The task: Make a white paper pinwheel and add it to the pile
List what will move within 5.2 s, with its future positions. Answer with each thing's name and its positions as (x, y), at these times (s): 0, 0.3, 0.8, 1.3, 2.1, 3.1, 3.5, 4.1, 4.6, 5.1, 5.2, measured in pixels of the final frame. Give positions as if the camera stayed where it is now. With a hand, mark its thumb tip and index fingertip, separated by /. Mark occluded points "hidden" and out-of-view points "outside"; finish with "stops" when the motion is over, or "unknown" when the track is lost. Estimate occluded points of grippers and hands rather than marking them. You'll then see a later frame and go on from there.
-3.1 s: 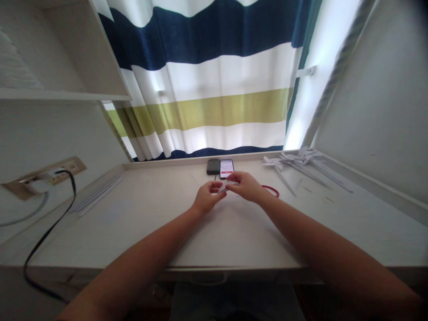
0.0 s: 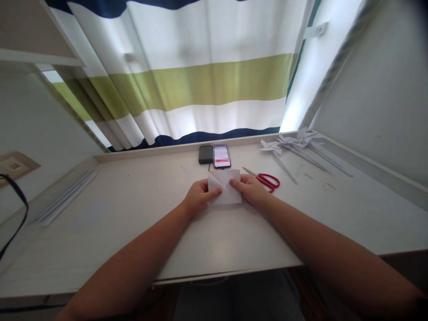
creased white paper square: (224, 186) (223, 186) (208, 176) (199, 171) (199, 171) (205, 175) stops
red-handled scissors: (261, 178) (261, 178) (257, 177) (250, 178) (250, 190) (248, 196) stops
left hand: (222, 190)/(222, 186) (223, 191)/(222, 190) (209, 179)/(209, 179) (201, 175)/(201, 174) (201, 174)/(201, 173) (207, 179)/(207, 178) (207, 179)/(207, 177) (207, 178)/(207, 178) (207, 179)/(207, 178) (210, 182)/(210, 181) (209, 181)/(209, 180)
right hand: (229, 181)/(226, 185) (226, 182)/(225, 187) (258, 187)/(263, 181) (253, 185)/(256, 182) (245, 203)/(252, 196) (241, 206)/(250, 205) (241, 206)/(250, 206) (240, 206)/(252, 202) (240, 206)/(252, 203) (238, 206)/(250, 204) (238, 205)/(249, 204)

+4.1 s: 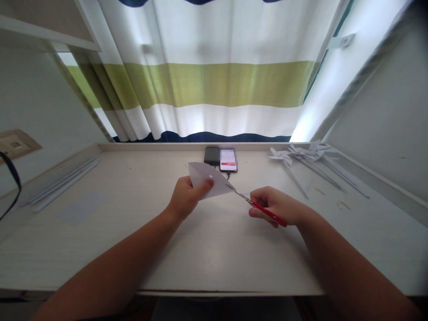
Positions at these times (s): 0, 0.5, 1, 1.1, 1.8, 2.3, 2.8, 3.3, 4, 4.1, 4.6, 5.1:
creased white paper square: (211, 178) (211, 179) (213, 181) (213, 180) (210, 177) (204, 172) (202, 172) (202, 168) (208, 172) stops
red-handled scissors: (255, 205) (256, 205) (253, 205) (253, 206) (253, 203) (250, 201) (251, 207) (235, 209) stops
left hand: (214, 182)/(213, 181) (214, 182)/(213, 182) (216, 186)/(215, 185) (216, 185)/(215, 184) (212, 180)/(212, 183) (201, 178)/(198, 187) (204, 176)/(204, 182) (204, 174)/(203, 174) (212, 180)/(209, 178) stops
right hand: (247, 217)/(261, 214) (247, 217)/(260, 215) (245, 216)/(257, 216) (244, 216)/(256, 216) (244, 212)/(258, 212) (244, 211)/(255, 210) (245, 223)/(254, 215) (226, 215)/(237, 218) stops

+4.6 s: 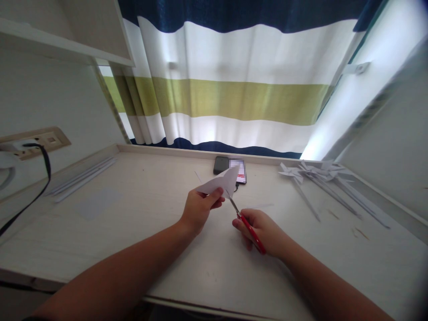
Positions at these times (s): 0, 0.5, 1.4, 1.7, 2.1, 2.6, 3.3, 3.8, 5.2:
creased white paper square: (221, 182) (220, 181) (216, 179) (216, 178) (216, 178) (213, 177) (212, 176) (213, 176) (217, 180)

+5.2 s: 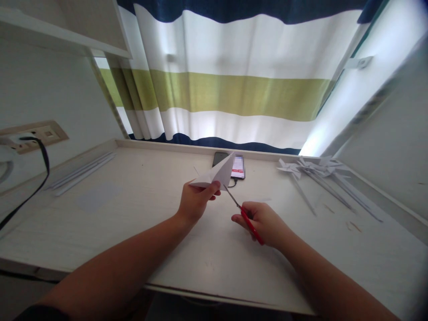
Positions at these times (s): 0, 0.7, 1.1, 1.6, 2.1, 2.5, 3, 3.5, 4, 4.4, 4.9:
creased white paper square: (215, 175) (214, 172) (218, 176) (216, 177) (217, 177) (218, 177) (219, 178) (219, 179) (221, 179) stops
left hand: (220, 183)/(218, 184) (220, 183)/(218, 184) (222, 185)/(221, 188) (221, 185)/(220, 188) (222, 186)/(220, 190) (222, 186)/(220, 192) (223, 189)/(221, 193) (223, 188)/(221, 192) (223, 190)/(222, 194) (224, 190)/(222, 194) (226, 193)/(224, 196)

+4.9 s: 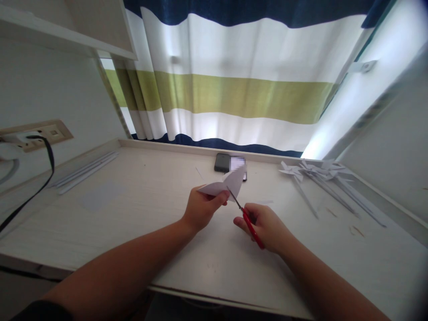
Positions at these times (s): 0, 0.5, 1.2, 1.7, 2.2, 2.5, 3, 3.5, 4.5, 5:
creased white paper square: (225, 183) (224, 182) (221, 177) (223, 179) (224, 181) (224, 180) (223, 178) (237, 196) (244, 198) (249, 191)
red-handled scissors: (245, 215) (245, 215) (243, 213) (244, 216) (244, 216) (245, 215) (259, 195) (266, 193) (273, 189) (278, 187)
left hand: (229, 194)/(227, 197) (228, 192)/(227, 196) (228, 191)/(226, 195) (228, 192)/(227, 196) (229, 193)/(227, 196) (229, 192)/(226, 196) (226, 190)/(223, 193) (239, 210)/(233, 209) (239, 211)/(237, 212) (239, 219)/(239, 225)
right hand: (234, 221)/(247, 227) (233, 218)/(248, 227) (234, 216)/(246, 227) (234, 219)/(246, 228) (233, 217)/(245, 229) (234, 217)/(245, 228) (249, 199)/(256, 205) (252, 197)/(254, 203) (261, 193)/(261, 199) (265, 190)/(264, 195)

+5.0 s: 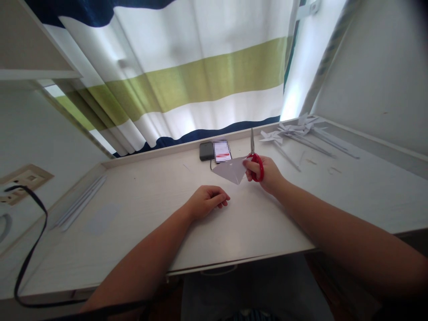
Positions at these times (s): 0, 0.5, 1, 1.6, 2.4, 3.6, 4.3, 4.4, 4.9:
creased white paper square: (231, 169) (241, 164) (239, 170) (238, 184) (231, 189) (227, 184) (229, 183) stops
red-handled scissors: (254, 157) (262, 155) (258, 157) (248, 162) (241, 169) (242, 167) (242, 162) stops
left hand: (227, 196)/(230, 201) (229, 206)/(223, 208) (229, 189)/(233, 177) (230, 187)/(229, 184) (226, 193)/(228, 192) (216, 175)/(213, 186) (220, 185)/(224, 183) stops
right hand: (244, 163)/(245, 168) (252, 160)/(254, 163) (250, 163)/(252, 167) (242, 171)/(248, 174) (233, 178)/(236, 181) (233, 176)/(237, 180) (235, 176)/(237, 172) (235, 175)/(238, 171) (234, 171)/(236, 169)

